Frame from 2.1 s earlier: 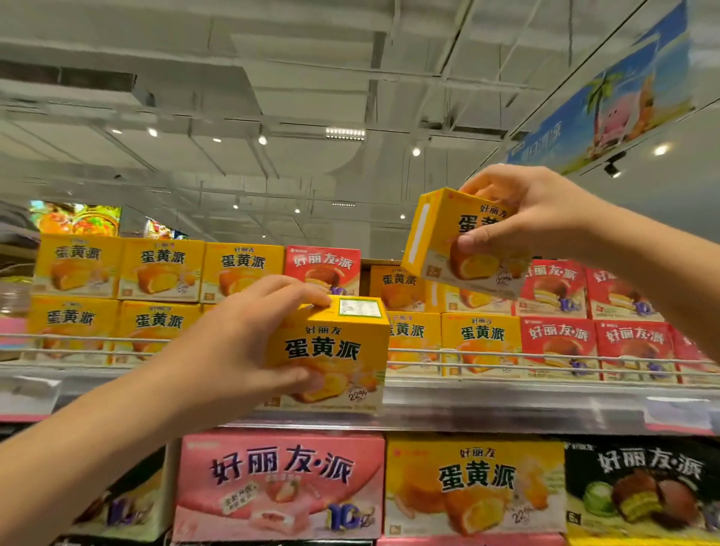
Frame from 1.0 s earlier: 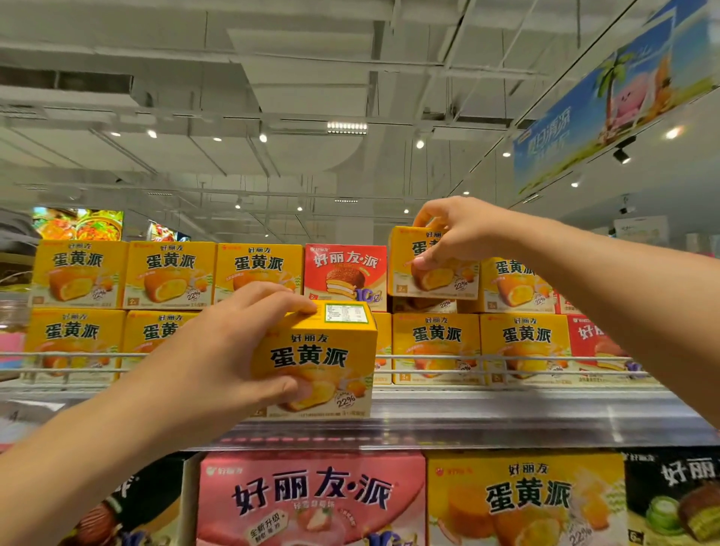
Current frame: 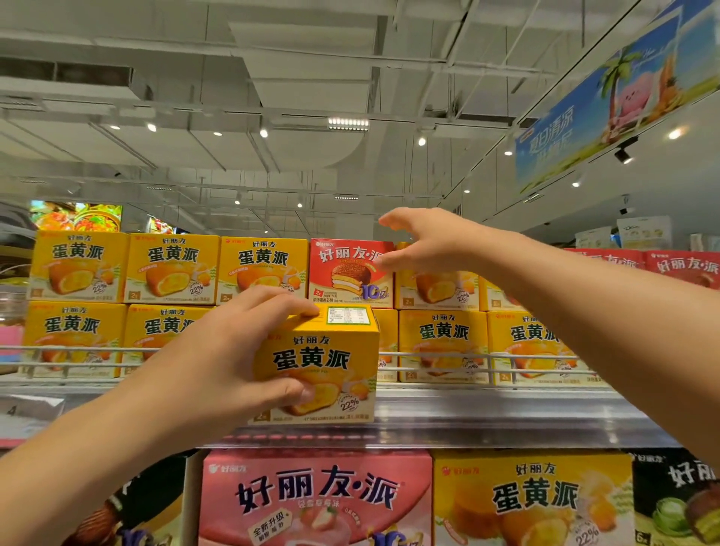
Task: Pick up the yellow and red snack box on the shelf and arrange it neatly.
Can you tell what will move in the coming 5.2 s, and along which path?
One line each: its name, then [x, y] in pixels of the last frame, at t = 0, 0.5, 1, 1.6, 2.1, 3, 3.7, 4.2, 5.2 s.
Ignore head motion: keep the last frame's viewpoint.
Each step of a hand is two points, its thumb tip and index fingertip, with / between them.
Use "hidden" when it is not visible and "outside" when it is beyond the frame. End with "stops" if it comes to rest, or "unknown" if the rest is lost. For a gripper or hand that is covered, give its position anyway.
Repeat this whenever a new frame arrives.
small yellow custard pie box: [317, 365] [304, 365] [229, 350] [347, 202] [357, 251] [372, 280] hidden hidden hidden
small red choco pie box: [352, 272] [348, 268] [379, 254] [475, 384] [500, 392] [587, 433] outside outside outside
left hand: [316, 404]/[333, 318] [306, 403]/[318, 321] [230, 387]/[250, 294] [343, 219]/[359, 164] [354, 263]/[356, 221] [589, 436]/[547, 311] outside outside/[679, 232] [706, 302]/[664, 237]
right hand: [371, 264]/[378, 217] [343, 283]/[356, 239] [374, 267]/[371, 205] [478, 422]/[455, 336] [496, 426]/[475, 344] [586, 479]/[550, 360] outside outside outside

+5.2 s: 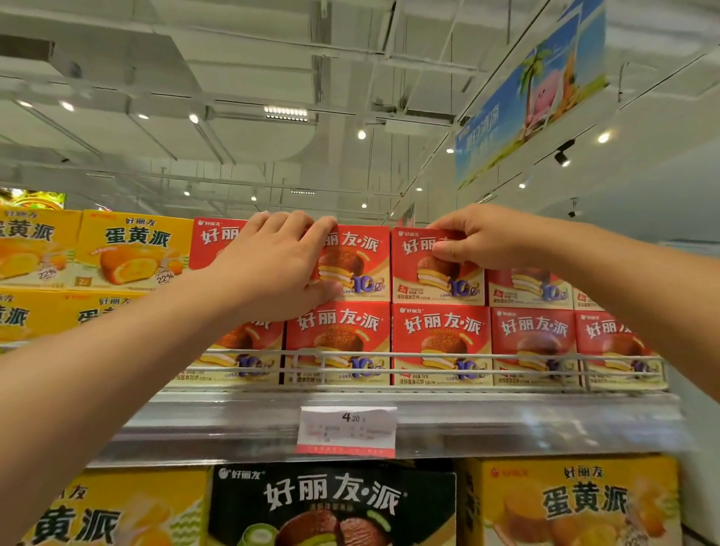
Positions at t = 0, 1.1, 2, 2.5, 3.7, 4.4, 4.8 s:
green matcha pie box: [334, 509] [334, 509] [347, 514] [374, 526] outside outside outside
left hand: [345, 284]/[334, 209] [261, 441]/[256, 379] [293, 535]/[275, 445] [305, 540]/[288, 469] outside outside outside
right hand: [425, 246]/[419, 241] [402, 436]/[383, 390] outside/[440, 502] outside/[489, 507] outside outside outside

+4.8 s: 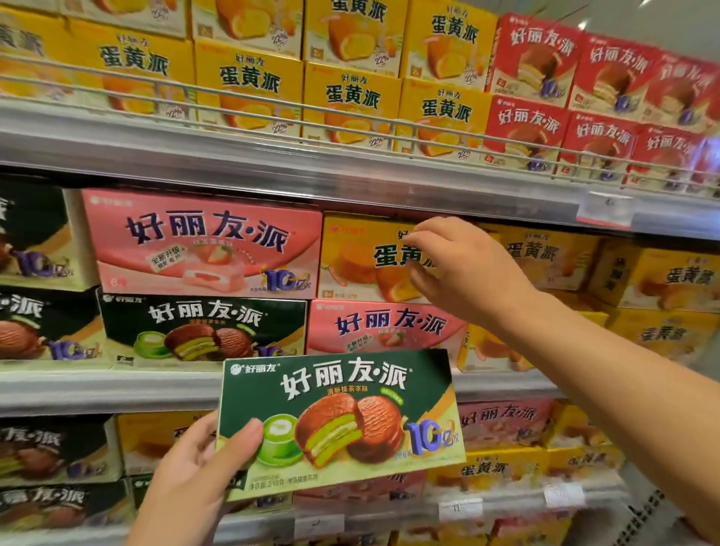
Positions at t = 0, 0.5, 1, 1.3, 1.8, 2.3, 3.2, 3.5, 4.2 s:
green matcha pie box: [340, 422] [343, 429] [350, 436] [343, 442] [345, 450] [455, 490] [535, 445] [525, 440] [525, 429]
large yellow custard pie box: [394, 259] [404, 258] [419, 257] [420, 259] [446, 304] [580, 342] [549, 280] [535, 275] [527, 272]
left hand: [264, 433]/[259, 402] [266, 442]/[261, 406] [274, 439]/[268, 405] [266, 449]/[260, 409] [276, 443]/[269, 409] [392, 482]/[376, 451] [504, 458]/[455, 428] [490, 453]/[443, 424] [493, 447]/[450, 418]
right hand: [415, 262]/[410, 236] [393, 270]/[415, 221] [420, 280]/[433, 231] [435, 291]/[433, 230] [449, 322]/[465, 239] [613, 370]/[592, 283] [577, 282]/[566, 233] [545, 263]/[560, 253] [566, 302]/[550, 267]

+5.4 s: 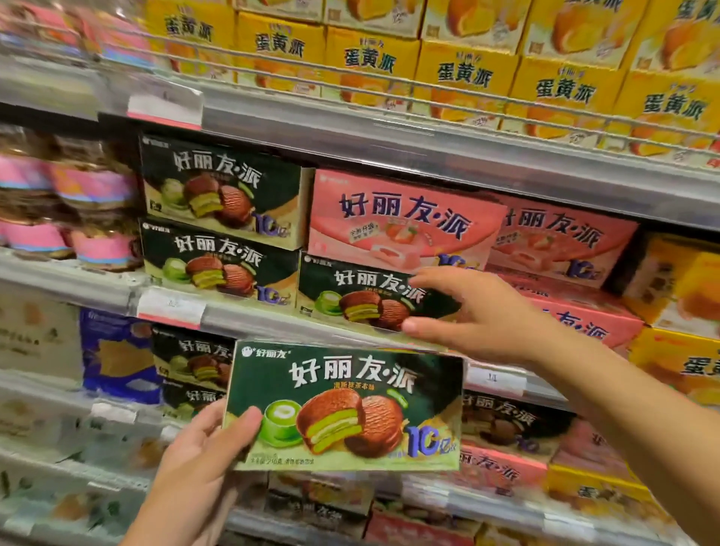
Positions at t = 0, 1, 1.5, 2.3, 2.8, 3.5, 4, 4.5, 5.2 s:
green matcha pie box: [345, 408] [348, 397] [369, 383] [394, 447] [509, 479] [517, 470] [496, 457] [481, 443] [488, 451]
pink strawberry pie box: [403, 225] [381, 245] [358, 240] [435, 301] [653, 365] [586, 277] [561, 260] [566, 257] [588, 251]
left hand: [260, 426]/[267, 411] [268, 402]/[277, 370] [287, 375]/[295, 349] [325, 436]/[322, 402] [465, 480]/[448, 439] [514, 505]/[453, 457] [466, 477]/[428, 436] [449, 454]/[413, 418] [471, 474]/[427, 432]
right hand: [403, 325]/[401, 280] [431, 250]/[452, 214] [402, 253]/[415, 198] [476, 321]/[492, 252] [719, 390]/[708, 312] [629, 285]/[629, 234] [594, 246]/[606, 237] [602, 248]/[610, 235] [575, 466]/[522, 394]

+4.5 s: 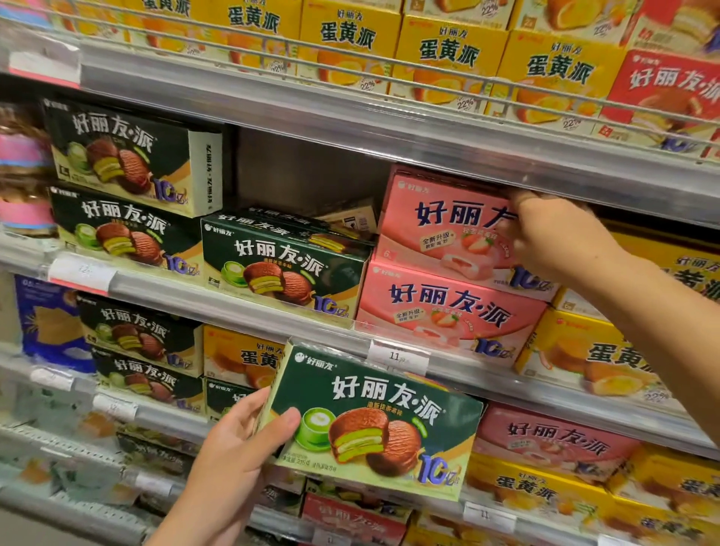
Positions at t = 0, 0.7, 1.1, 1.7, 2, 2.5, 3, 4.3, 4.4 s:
green matcha pie box: [369, 420] [366, 426] [317, 370] [291, 199] [284, 204] [308, 202] [307, 198] [315, 192] [315, 192]
large yellow custard pie box: [244, 357] [244, 357] [244, 357] [244, 357] [244, 357] [244, 357] [244, 357] [273, 372] [273, 373]
left hand: [301, 422]/[288, 388] [300, 439]/[289, 400] [235, 406]/[221, 348] [191, 300]/[175, 264] [180, 299]/[171, 274] [181, 301]/[171, 273] [182, 302]/[174, 274] [220, 365]/[222, 345] [224, 362]/[223, 344]
right hand: [502, 224]/[514, 211] [415, 438]/[396, 369] [361, 378]/[362, 316] [294, 201]/[324, 155] [279, 203]/[311, 160] [318, 192]/[334, 156] [317, 190]/[329, 153] [279, 373]/[280, 312] [280, 373]/[281, 313]

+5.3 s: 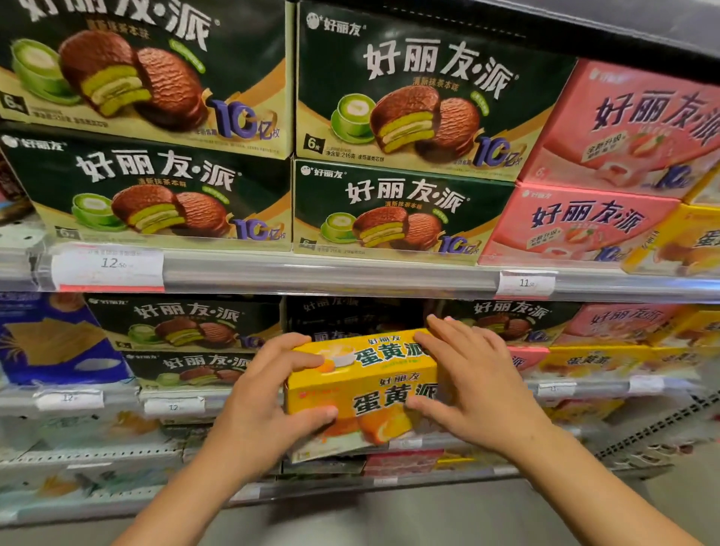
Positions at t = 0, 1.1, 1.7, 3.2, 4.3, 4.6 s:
large yellow custard pie box: [362, 392] outside outside outside [632, 338] [611, 332]
pink strawberry pie box: [616, 323] [616, 323] [616, 323] [642, 330] [551, 461] [550, 446]
left hand: [335, 414]/[327, 358] [650, 513]/[615, 469] [683, 452]/[639, 423] [631, 352]/[631, 313] [565, 516]/[532, 452] [554, 490]/[533, 431]
right hand: [405, 400]/[412, 333] outside outside outside [683, 352]/[676, 306] [657, 342]/[657, 313]

